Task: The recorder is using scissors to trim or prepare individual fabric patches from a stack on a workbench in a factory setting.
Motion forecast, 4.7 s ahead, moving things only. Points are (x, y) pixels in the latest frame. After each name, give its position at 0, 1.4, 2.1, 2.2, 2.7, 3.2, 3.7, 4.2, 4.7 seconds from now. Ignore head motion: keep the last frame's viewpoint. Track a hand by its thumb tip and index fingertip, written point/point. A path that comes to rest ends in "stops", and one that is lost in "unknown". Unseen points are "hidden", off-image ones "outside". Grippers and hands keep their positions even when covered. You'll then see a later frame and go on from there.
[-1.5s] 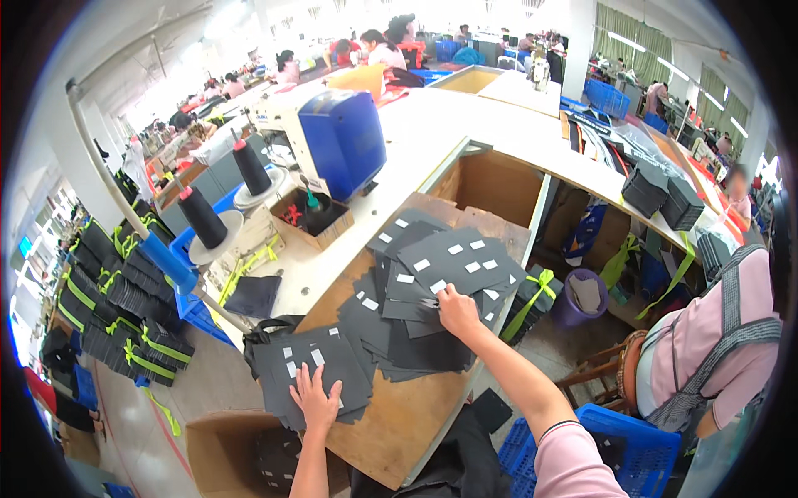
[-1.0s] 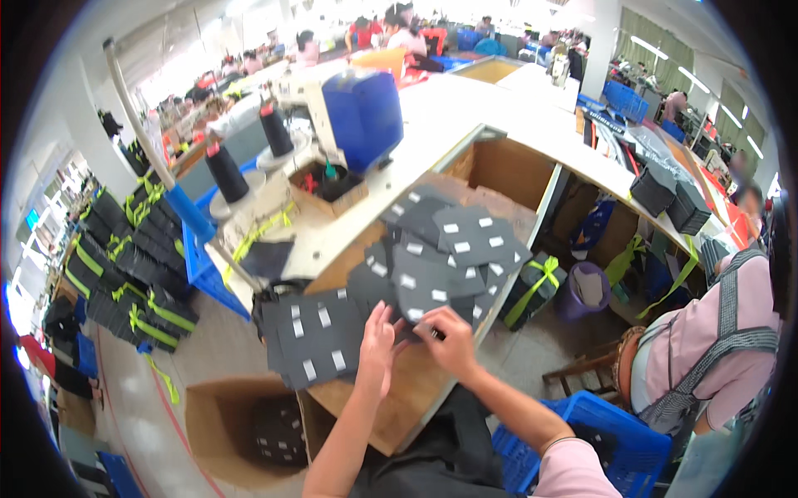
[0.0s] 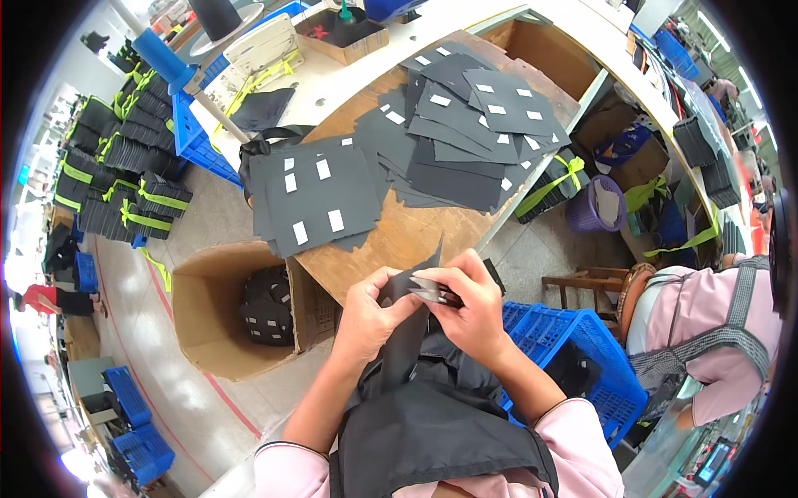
thread snips with orange cord: (435, 293) (478, 276) (459, 301) (452, 300) (457, 295) (431, 314) (423, 312) (425, 310) (438, 312)
dark gray fabric patch with white tabs: (405, 317) (410, 317) (412, 313) (412, 313) (400, 335) (392, 324) stops
left hand: (422, 295)/(415, 283) (416, 292)/(417, 284) (415, 291)/(413, 284) (417, 293)/(414, 284) (416, 325)/(419, 285) (412, 317)/(399, 301) (414, 320)/(400, 306) (415, 322)/(399, 311) (409, 319)/(399, 301)
right hand: (430, 292)/(431, 273) (446, 281)/(452, 277) (449, 304)/(459, 286) (444, 307)/(452, 287) (442, 303)/(457, 293) (432, 323)/(437, 301) (428, 321)/(428, 297) (428, 323)/(430, 301) (432, 318)/(434, 303)

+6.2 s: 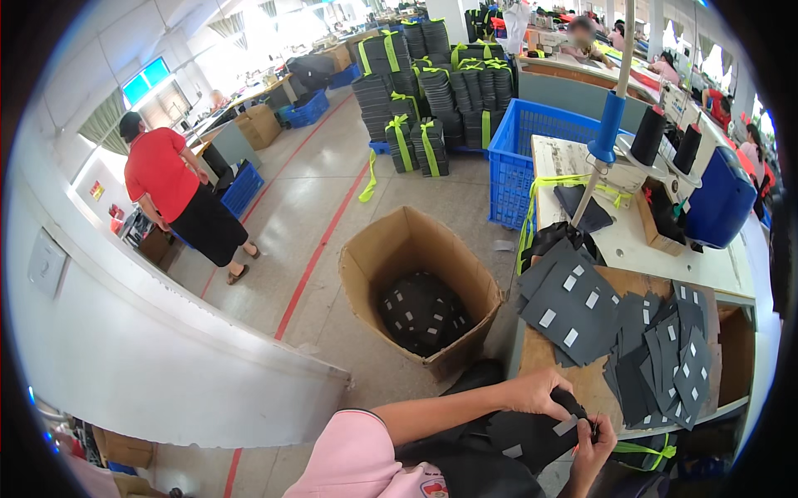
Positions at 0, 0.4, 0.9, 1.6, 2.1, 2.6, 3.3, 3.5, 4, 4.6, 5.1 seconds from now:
thread snips with orange cord: (592, 428) (600, 434) (567, 434) (569, 438) (575, 439) (580, 435) (568, 439) (591, 446) (670, 389) (680, 380) (605, 432)
dark gray fabric patch with white tabs: (534, 433) (544, 424) (530, 421) (529, 422) (529, 426) (532, 433) (533, 436) (547, 410) (570, 305) (576, 308) (576, 308)
dark gray fabric patch with white tabs: (693, 370) (693, 370) (693, 370) (693, 370) (693, 370) (693, 370) (693, 370) (693, 370) (693, 370) (702, 379) (629, 405)
left hand: (564, 419)/(566, 411) (572, 410)/(572, 399) (562, 396)/(559, 398) (559, 403)/(554, 405) (560, 410)/(557, 410) (566, 406)/(560, 407) (561, 425)/(558, 422) (572, 391)/(566, 379) (565, 309)/(569, 257) (620, 380)/(630, 352) (606, 391)/(599, 397)
right hand: (581, 421)/(583, 429) (591, 432)/(614, 420) (560, 435)/(578, 424) (561, 441)/(579, 431) (567, 442)/(585, 429) (566, 431)/(570, 436) (563, 444)/(578, 436) (585, 443)/(602, 434) (665, 391)/(680, 389) (677, 387)/(683, 384) (605, 427)/(613, 412)

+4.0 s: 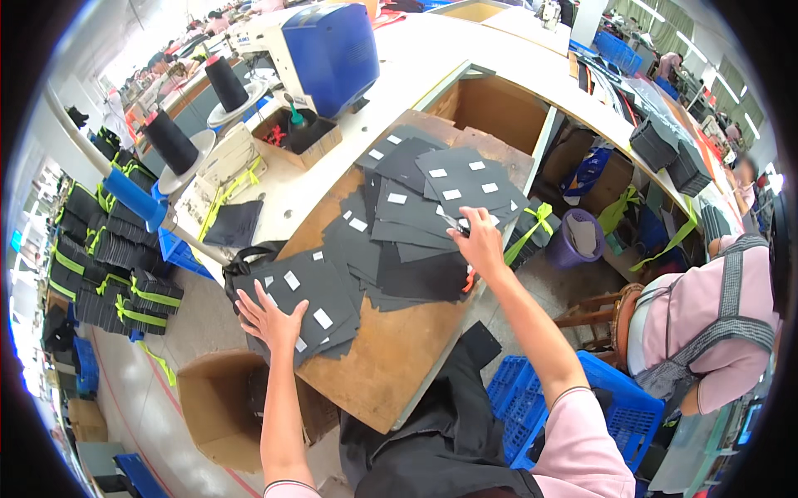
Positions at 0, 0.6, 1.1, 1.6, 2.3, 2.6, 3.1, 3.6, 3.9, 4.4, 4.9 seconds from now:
thread snips with orange cord: (456, 224) (455, 207) (429, 358) (433, 395) (416, 399) (439, 374) (440, 378) (430, 396) (450, 394) (443, 379) (438, 405)
dark gray fabric patch with white tabs: (465, 181) (473, 178) (414, 323) (391, 423) (385, 428) (395, 423) (394, 428) (402, 425) (382, 397) (382, 400) (393, 424)
left hand: (302, 307)/(253, 282) (392, 302)/(370, 272) (382, 339)/(388, 342) (383, 384)/(390, 386) (382, 390)/(390, 394) (392, 395)/(397, 396) (393, 394)/(399, 393) (398, 394)/(405, 391) (363, 383)/(368, 371) (368, 410)/(291, 359) (399, 404)/(399, 391)
right hand: (453, 231)/(464, 211) (459, 214)/(462, 205) (421, 359)/(411, 341) (427, 401)/(430, 383) (424, 404)/(420, 394) (434, 389)/(431, 369) (426, 390)/(432, 368) (435, 399)/(435, 388) (441, 403)/(433, 387) (423, 389)/(423, 372) (433, 410)/(434, 393)

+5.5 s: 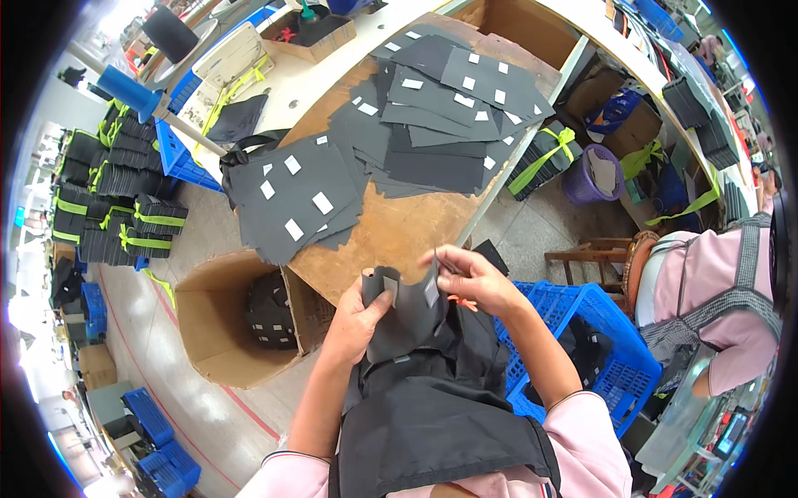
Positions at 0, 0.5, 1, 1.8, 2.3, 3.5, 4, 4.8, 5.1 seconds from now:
thread snips with orange cord: (450, 268) (456, 292) (438, 282) (442, 293) (434, 292) (488, 125) (509, 94) (528, 233) (498, 272)
dark gray fabric patch with white tabs: (404, 311) (409, 310) (409, 322) (411, 331) (412, 331) (297, 202) (299, 197) stops
dark gray fabric patch with white tabs: (487, 77) (487, 77) (487, 77) (487, 77) (487, 77) (487, 77) (479, 71) (461, 234) (447, 256)
left hand: (397, 293)/(397, 279) (397, 286)/(395, 279) (406, 296)/(402, 285) (409, 306)/(404, 293) (413, 308)/(407, 296) (269, 190)/(229, 170) (301, 210)/(282, 192) outside (463, 350)/(472, 292)
right hand: (435, 287)/(418, 257) (445, 295)/(459, 265) (446, 294)/(438, 275) (456, 301)/(449, 284) (452, 301)/(446, 287) (486, 132)/(492, 111) (512, 98)/(513, 89) (508, 228)/(504, 225) (471, 278)/(479, 274)

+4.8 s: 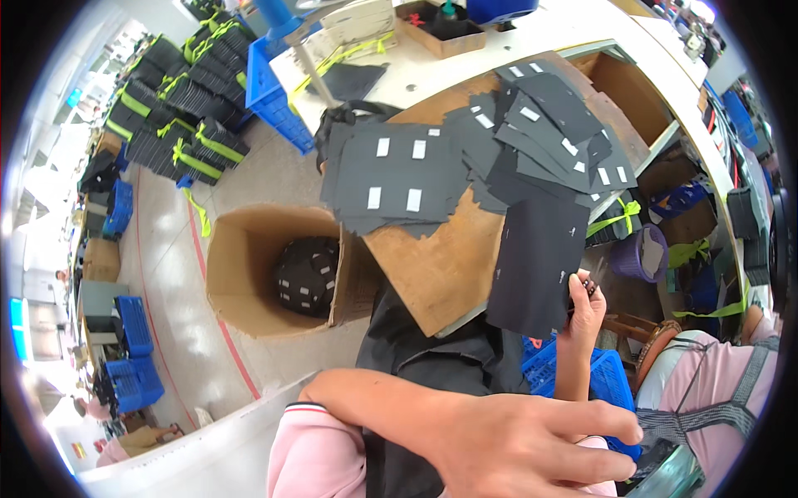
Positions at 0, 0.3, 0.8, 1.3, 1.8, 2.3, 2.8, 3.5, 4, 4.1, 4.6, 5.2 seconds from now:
thread snips with orange cord: (590, 284) (560, 310) (511, 297) (482, 307) (481, 308) (491, 286) (426, 221) (422, 223) (434, 224) (432, 223) (413, 216) (439, 226)
dark gray fabric patch with white tabs: (537, 266) (525, 281) (465, 325) (441, 325) (440, 326) (439, 314) (421, 292) stops
left hand: outside (517, 369)/(547, 318) (480, 305)/(478, 303) (454, 283)/(452, 268) (454, 285)/(449, 263) (426, 273)/(423, 265) (404, 251)/(404, 249) stops
right hand: (575, 274)/(572, 271) (535, 307)/(543, 307) (494, 296)/(502, 286) (480, 315)/(489, 294) (479, 317)/(487, 298) (482, 289)/(491, 272) (434, 231)/(432, 214) (434, 231)/(429, 217) (436, 229)/(434, 217) (435, 229)/(434, 217) (418, 218)/(419, 211) (424, 229)/(432, 233)

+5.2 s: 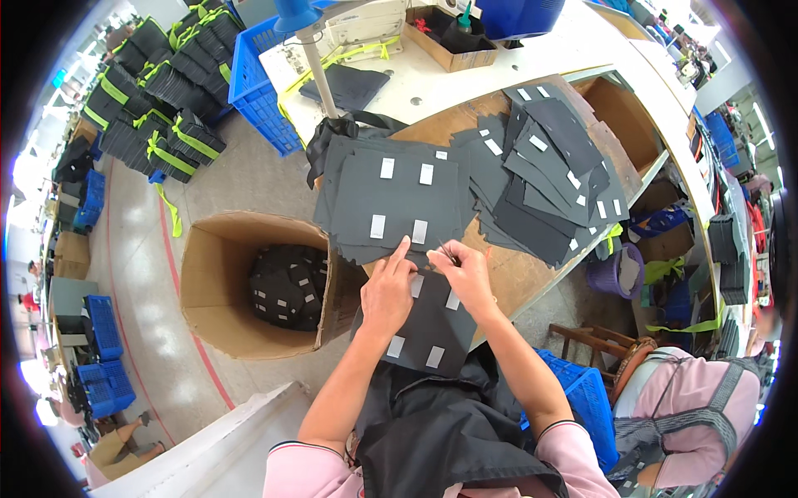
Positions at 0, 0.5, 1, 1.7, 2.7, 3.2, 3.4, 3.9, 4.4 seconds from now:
thread snips with orange cord: (448, 255) (474, 300) (462, 344) (473, 346) (489, 325) (511, 346) (483, 355) (492, 342) (512, 326)
dark gray fabric patch with white tabs: (426, 322) (430, 333) (443, 350) (433, 363) (434, 363) (443, 369) (441, 371) (437, 368) (442, 306)
left hand: (411, 276)/(409, 272) (408, 292)/(406, 289) (433, 313)/(434, 309) (438, 326)/(438, 314) (440, 328)/(444, 322) (453, 342)/(451, 339) (456, 348)/(454, 344) (448, 341)/(449, 335) (401, 331)/(383, 296)
right hand: (432, 257)/(440, 262) (465, 300)/(469, 290) (463, 351)/(472, 334) (470, 352)/(477, 338) (482, 337)/(487, 316) (493, 346)/(510, 326) (485, 362)/(496, 348) (486, 346)/(492, 331) (487, 332)/(490, 332)

